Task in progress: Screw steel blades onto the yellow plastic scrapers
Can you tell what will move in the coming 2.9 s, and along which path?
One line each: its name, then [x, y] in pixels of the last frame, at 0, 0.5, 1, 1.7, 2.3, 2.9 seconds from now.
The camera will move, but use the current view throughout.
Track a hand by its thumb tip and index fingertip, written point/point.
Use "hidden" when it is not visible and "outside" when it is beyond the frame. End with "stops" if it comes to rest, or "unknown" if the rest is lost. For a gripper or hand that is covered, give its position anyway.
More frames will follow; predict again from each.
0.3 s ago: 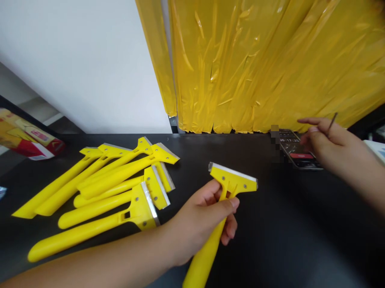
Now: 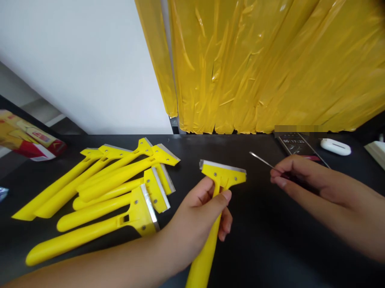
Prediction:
yellow plastic scraper: [211, 224] [209, 221] [206, 215] stops
small red-handled screwdriver: [278, 170] [283, 173] [256, 155] [269, 167] stops
yellow clamp plate with steel blade: [224, 172] [220, 169] [214, 166] stops
left hand: [233, 189]/[225, 200] [229, 184]/[222, 198] [227, 183]/[219, 192] [225, 183]/[218, 191] stops
right hand: [273, 180]/[269, 175] [283, 185]/[278, 172] [271, 142]/[262, 152] [275, 169]/[268, 164] stops

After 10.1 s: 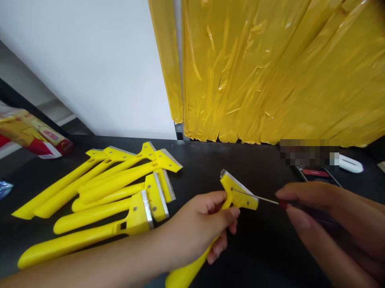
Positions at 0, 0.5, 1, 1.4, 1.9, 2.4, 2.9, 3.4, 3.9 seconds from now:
yellow plastic scraper: [212, 232] [211, 232] [212, 232] [215, 230] [225, 195] [225, 192] [227, 194] [216, 190] [236, 205]
yellow clamp plate with steel blade: [239, 191] [239, 191] [240, 191] [240, 184] [246, 192] [246, 187] [246, 192] [264, 190] [286, 187]
left hand: [241, 210]/[234, 227] [241, 209]/[233, 225] [241, 209]/[233, 224] [234, 203]/[236, 222] [222, 205]/[225, 184] [219, 203]/[225, 178] [217, 207]/[227, 185] [203, 206]/[236, 191] [227, 224]/[245, 178]

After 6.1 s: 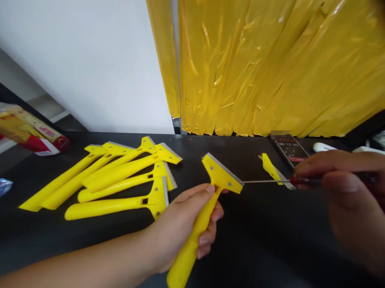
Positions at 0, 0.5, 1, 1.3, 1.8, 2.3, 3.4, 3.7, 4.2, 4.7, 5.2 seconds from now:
yellow plastic scraper: [202, 222] [204, 221] [200, 224] [198, 224] [200, 219] [203, 215] [204, 215] [204, 215] [206, 218] stops
small red-handled screwdriver: hidden hidden [275, 184] [270, 181] [270, 176] [271, 175] [274, 181] [275, 182] [276, 183] [269, 182] [268, 180]
left hand: [217, 186]/[220, 203] [217, 189]/[219, 200] [223, 194]/[219, 208] [222, 191]/[217, 205] [225, 190]/[220, 201] [226, 188]/[222, 199] [225, 188]/[224, 200] [226, 189]/[223, 200] [229, 193]/[223, 203] [233, 199]/[225, 207] [233, 198]/[225, 208]

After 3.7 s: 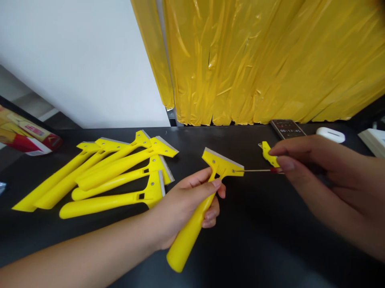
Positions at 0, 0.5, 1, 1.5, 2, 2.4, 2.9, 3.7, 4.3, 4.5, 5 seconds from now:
yellow plastic scraper: [202, 208] [203, 211] [205, 212] stops
small red-handled screwdriver: [277, 170] [277, 171] [270, 171] [269, 169] [272, 164] [274, 177] [277, 175] [268, 171] stops
left hand: [224, 181]/[221, 192] [227, 184]/[221, 195] [231, 190]/[223, 199] [231, 189]/[223, 199] [233, 190]/[225, 204] [238, 197]/[226, 207] [241, 196]/[226, 205] [234, 190]/[223, 200] stops
right hand: [277, 170]/[272, 155] [278, 175]/[273, 168] [274, 176]/[267, 166] [274, 173]/[269, 161] [276, 163]/[272, 150] [278, 179]/[266, 169] [277, 178]/[267, 156] [272, 177]/[260, 165] [268, 176]/[263, 162] [268, 177]/[263, 161] [269, 177]/[257, 165]

